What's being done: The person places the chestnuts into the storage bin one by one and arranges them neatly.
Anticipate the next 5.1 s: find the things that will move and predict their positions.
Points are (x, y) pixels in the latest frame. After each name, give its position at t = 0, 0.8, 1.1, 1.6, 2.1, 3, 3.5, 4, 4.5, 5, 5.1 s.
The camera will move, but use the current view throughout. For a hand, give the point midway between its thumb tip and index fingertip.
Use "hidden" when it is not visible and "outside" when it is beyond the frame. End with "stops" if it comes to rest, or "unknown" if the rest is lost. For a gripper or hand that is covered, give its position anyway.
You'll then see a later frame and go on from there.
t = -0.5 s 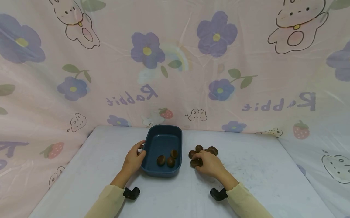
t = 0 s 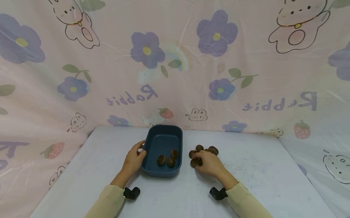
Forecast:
brown chestnut: (195, 163) (195, 163) (194, 162) (189, 157) (182, 151) (172, 147) (168, 145) (166, 145) (165, 148) stops
right hand: (197, 164) (196, 165) (195, 164) (190, 159) (182, 153) (172, 149) (168, 147) (165, 147) (165, 150) (166, 152) (166, 152)

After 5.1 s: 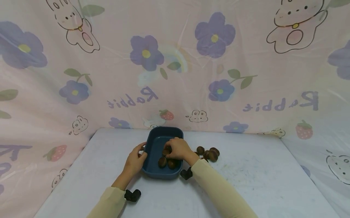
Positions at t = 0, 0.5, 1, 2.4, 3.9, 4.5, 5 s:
right hand: (166, 154) (166, 155) (165, 152) (168, 144) (189, 149) (200, 157) (203, 163)

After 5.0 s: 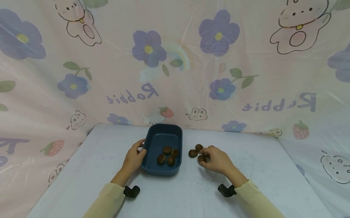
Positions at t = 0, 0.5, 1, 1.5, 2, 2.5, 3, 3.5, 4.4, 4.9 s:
brown chestnut: (202, 160) (202, 159) (202, 159) (202, 160) (198, 156) (194, 152) (183, 149) (175, 151) (171, 152) (170, 152)
right hand: (202, 160) (203, 161) (203, 162) (202, 162) (199, 159) (194, 154) (184, 151) (175, 152) (171, 154) (171, 154)

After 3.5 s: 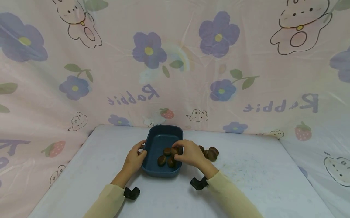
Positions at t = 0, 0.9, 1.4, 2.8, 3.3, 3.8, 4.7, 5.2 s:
brown chestnut: (176, 152) (171, 154) (171, 154) (170, 154) (170, 156) (170, 159) stops
right hand: (175, 153) (172, 155) (172, 155) (172, 156) (172, 157) (172, 157) (183, 150) (188, 149)

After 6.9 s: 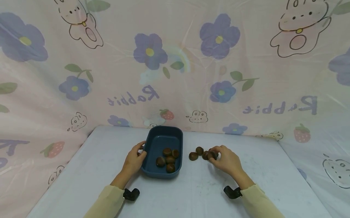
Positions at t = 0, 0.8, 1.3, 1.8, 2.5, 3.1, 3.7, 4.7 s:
brown chestnut: (212, 156) (211, 156) (211, 156) (209, 155) (205, 154) (185, 150) (176, 154) (172, 159)
right hand: (213, 157) (214, 157) (214, 158) (212, 157) (201, 155) (186, 152) (177, 155) (174, 160)

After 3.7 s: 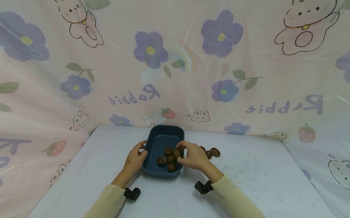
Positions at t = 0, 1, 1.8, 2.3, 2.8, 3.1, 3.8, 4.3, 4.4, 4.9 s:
brown chestnut: (177, 154) (173, 158) (172, 160) stops
right hand: (179, 154) (176, 160) (174, 161) (174, 158) (179, 155) (183, 154) (194, 153) (196, 156) stops

